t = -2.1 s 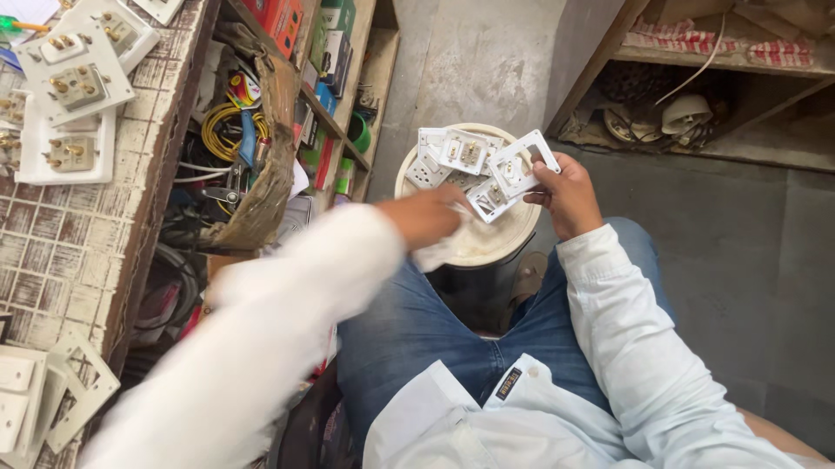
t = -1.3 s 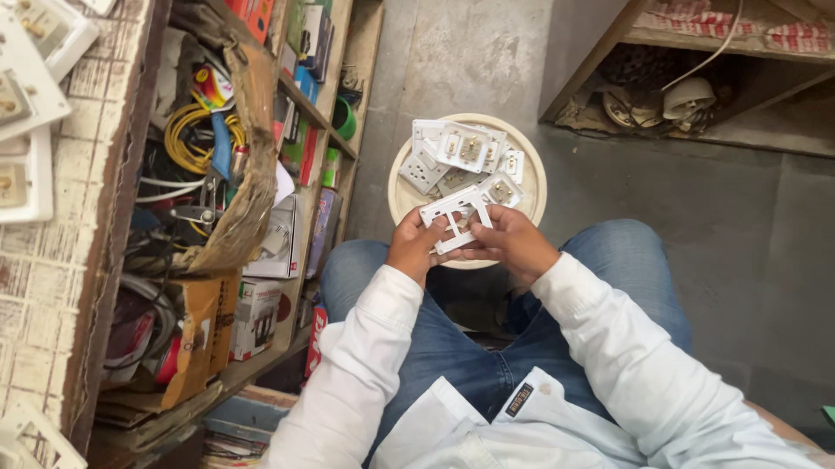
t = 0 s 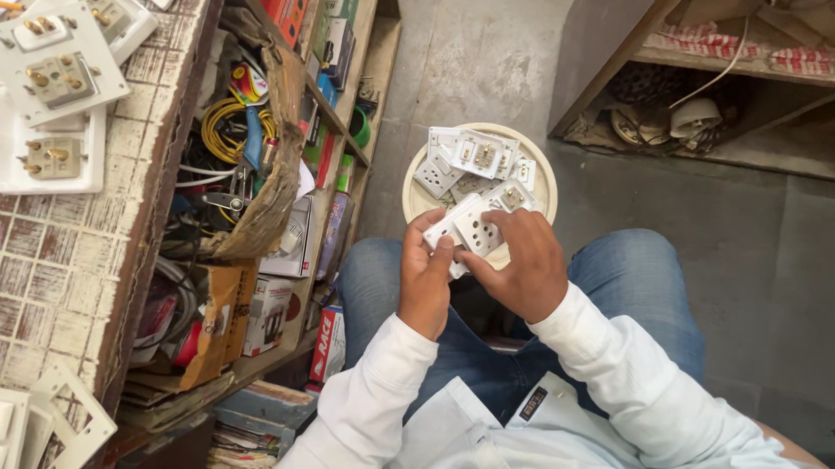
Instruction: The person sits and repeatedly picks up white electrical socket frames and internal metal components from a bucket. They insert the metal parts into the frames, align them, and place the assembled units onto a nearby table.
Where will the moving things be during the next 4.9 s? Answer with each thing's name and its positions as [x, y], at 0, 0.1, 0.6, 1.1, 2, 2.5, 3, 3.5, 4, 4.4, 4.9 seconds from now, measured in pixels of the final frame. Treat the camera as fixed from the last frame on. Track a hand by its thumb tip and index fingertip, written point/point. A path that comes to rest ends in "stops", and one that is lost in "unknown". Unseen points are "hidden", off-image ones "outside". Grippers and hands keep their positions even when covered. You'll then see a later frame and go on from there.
white socket frame plate: [459, 228] [458, 228] [464, 231] [422, 210] [422, 210] [426, 213] [425, 213] [429, 218] [434, 220] stops
white five-pin socket module: [479, 229] [477, 229] [477, 226] [434, 204] [433, 205] [438, 207] [438, 208] [441, 212] [446, 215] [444, 218] [449, 223]
white socket plate with metal terminals: [511, 198] [511, 198] [511, 198] [493, 204] [500, 209] [500, 221] [454, 246] stops
left hand: [446, 237]/[441, 214] [443, 238]/[440, 213] [472, 243]/[446, 206] [434, 219]/[402, 182] [432, 222]/[402, 183] [436, 223]/[407, 184] [435, 223]/[407, 186] [440, 228]/[412, 189] [444, 230]/[419, 191] [445, 234]/[418, 197] [454, 240]/[428, 200]
right hand: [461, 258]/[487, 219] [459, 260]/[485, 219] [481, 241]/[491, 219] [488, 220]/[482, 210] [473, 236]/[471, 233] [478, 228]/[473, 226] [481, 224]/[474, 214] [466, 231]/[459, 210] [454, 234]/[446, 220] [473, 186]/[471, 180] [458, 218]/[456, 206]

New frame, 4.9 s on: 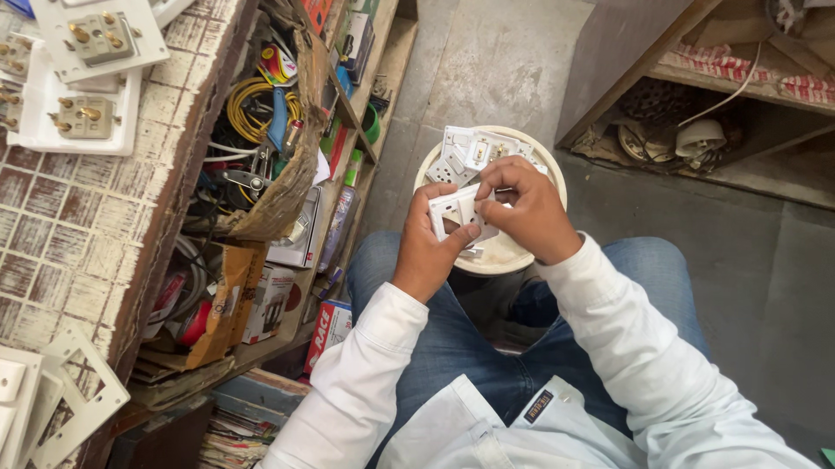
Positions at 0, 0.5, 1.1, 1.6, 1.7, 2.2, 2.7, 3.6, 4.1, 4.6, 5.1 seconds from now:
white socket frame plate: [461, 215] [440, 224] [449, 221] [448, 214] [450, 213] [455, 214] [456, 217] [453, 193] [437, 185] [461, 196] [458, 199]
white five-pin socket module: [475, 212] [454, 223] [460, 220] [459, 210] [460, 209] [465, 211] [469, 214] [462, 184] [446, 175] [471, 185] [468, 190]
small white switch module: [471, 253] [471, 253] [471, 253] [471, 253] [471, 253] [471, 253] [471, 253] [485, 216] [491, 199] [453, 209] [446, 206]
left hand: [478, 230]/[455, 189] [448, 203]/[439, 199] [452, 201]/[441, 194] [445, 199]/[438, 189] [446, 200]/[439, 189] [450, 203]/[444, 191] [455, 206]/[447, 194] [424, 199]/[423, 179] [412, 196]/[409, 177] [435, 205]/[433, 181] [452, 205]/[432, 182]
right hand: [484, 209]/[484, 196] [492, 214]/[489, 209] [484, 194]/[486, 192] [480, 233]/[473, 229] [478, 234]/[472, 228] [479, 234]/[480, 226] [480, 237]/[490, 232] [475, 257]/[471, 247] [506, 207]/[505, 202] [472, 217]/[472, 207] [487, 209]/[488, 204]

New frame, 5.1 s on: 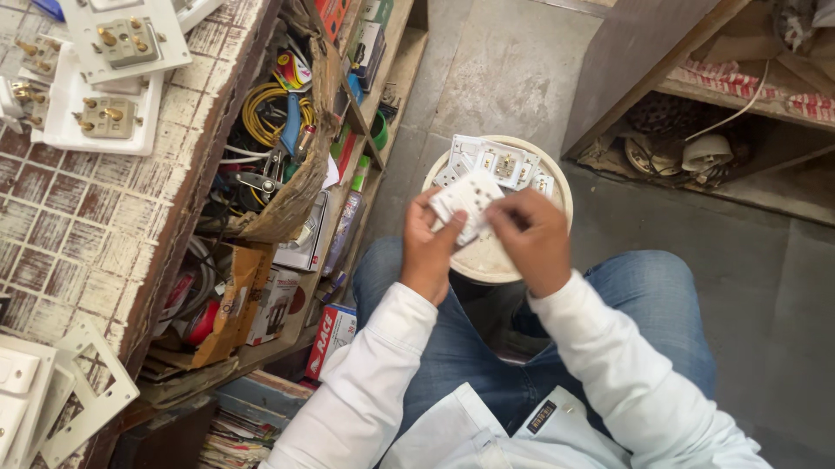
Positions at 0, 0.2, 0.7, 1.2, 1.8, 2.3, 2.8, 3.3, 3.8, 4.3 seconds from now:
white socket frame plate: [467, 205] [449, 189] [458, 199] [461, 202] [474, 215] [478, 218] [463, 201] [465, 203] [453, 193] [455, 196]
white five-pin socket module: [478, 197] [458, 181] [469, 192] [473, 195] hidden hidden [476, 196] [477, 196] [463, 186] [465, 189]
small white switch module: [455, 211] [439, 198] [444, 201] [446, 205] [459, 213] [463, 216] [448, 204] [451, 207] [438, 197] [440, 201]
left hand: [462, 211]/[441, 187] [438, 200]/[420, 181] [448, 205]/[429, 183] [453, 210]/[435, 185] [475, 226]/[459, 194] [479, 232]/[464, 195] [454, 210]/[439, 181] [454, 213]/[438, 186] [442, 205]/[425, 181] [444, 207]/[427, 183]
right hand: [496, 216]/[497, 210] [501, 207]/[497, 202] [468, 230]/[462, 220] [492, 201]/[488, 196] [475, 212]/[473, 202] [480, 213]/[481, 205] [498, 200]/[498, 195] [477, 235]/[472, 226] [489, 224]/[482, 216] [486, 233]/[486, 228]

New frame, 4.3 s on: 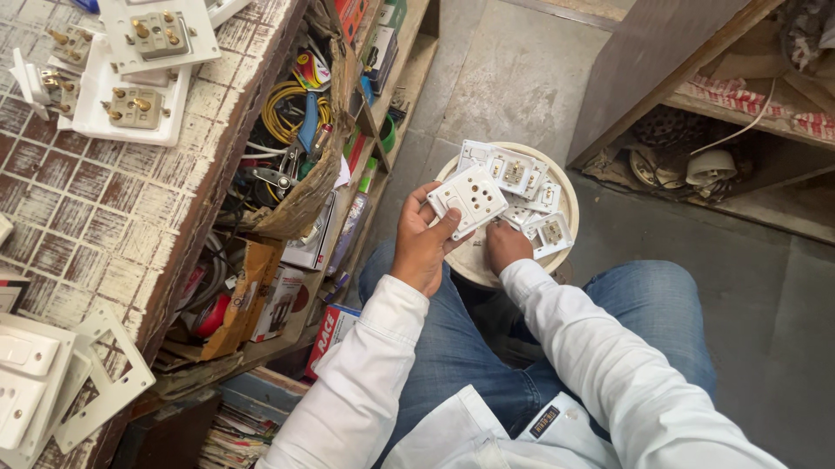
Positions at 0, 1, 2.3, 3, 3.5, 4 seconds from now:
white socket frame plate: [467, 201] [455, 195] [476, 211] [471, 221] stops
white five-pin socket module: [478, 194] [465, 187] [488, 211] [474, 212] stops
small white switch module: [453, 206] [447, 204] hidden [458, 235] stops
left hand: [457, 212]/[439, 187] [454, 213]/[430, 179] [508, 245]/[482, 177] [440, 201]/[472, 201] stops
right hand: [494, 239]/[494, 234] [495, 208]/[487, 203] [502, 191]/[486, 190] [492, 245]/[489, 242] [478, 246]/[478, 231] [504, 226]/[503, 217]

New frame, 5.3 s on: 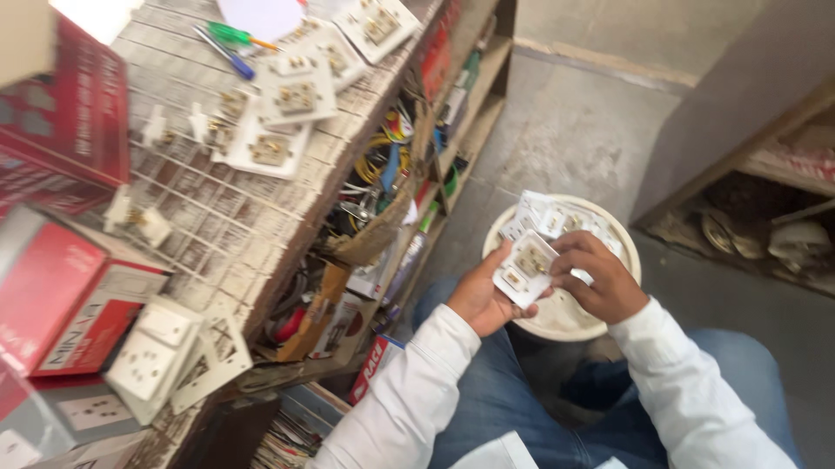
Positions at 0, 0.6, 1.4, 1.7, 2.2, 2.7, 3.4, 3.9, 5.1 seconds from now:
white socket frame plate: [527, 268] [520, 264] [521, 262] [522, 263] [523, 273] [526, 279] [524, 276] [524, 279] [513, 245]
white five-pin socket module: [532, 261] [527, 255] [525, 254] [527, 256] [528, 267] [529, 273] [528, 270] [528, 273] [518, 236]
small white switch module: [514, 279] [507, 275] [506, 273] [507, 274] [513, 287] [514, 290] [510, 287] [511, 292] [503, 260]
left hand: [500, 240]/[534, 247] [495, 239]/[530, 243] [494, 237]/[522, 242] [497, 239]/[523, 244] [511, 248]/[527, 242] [516, 253]/[532, 249] [509, 252]/[526, 254] [507, 253]/[524, 257] [479, 225]/[519, 228]
right hand: [555, 283]/[552, 274] [549, 280]/[548, 270] [550, 298]/[546, 291] [543, 292]/[544, 285] [535, 261]/[545, 249] [537, 263]/[540, 255] [558, 266]/[531, 258] [557, 265]/[530, 254] [555, 290]/[553, 286]

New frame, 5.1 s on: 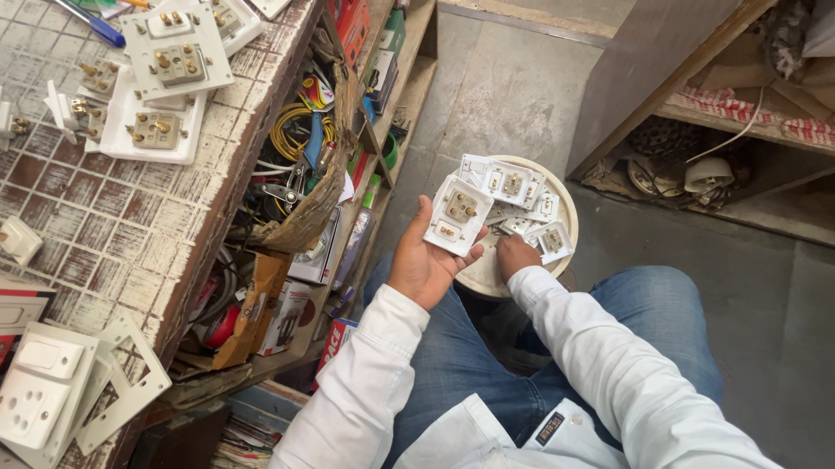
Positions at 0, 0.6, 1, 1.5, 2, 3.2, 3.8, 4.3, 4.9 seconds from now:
white socket frame plate: [457, 215] [452, 213] [460, 222] [460, 223] [460, 223] [487, 227] [465, 224] [457, 220] [451, 217]
left hand: [419, 198]/[461, 197] [420, 204]/[452, 197] [429, 210]/[455, 200] [431, 210]/[457, 202] [431, 210]/[458, 203] [493, 230]/[490, 205] [444, 212]/[459, 204] [430, 208]/[451, 204] [423, 203]/[449, 200]
right hand: [506, 253]/[504, 249] [501, 220]/[497, 223] [467, 248]/[466, 238] [467, 252]/[466, 245] [475, 249]/[466, 240] [495, 225]/[468, 222] [484, 247]/[479, 249] [493, 235]/[483, 230] [468, 234]/[469, 223]

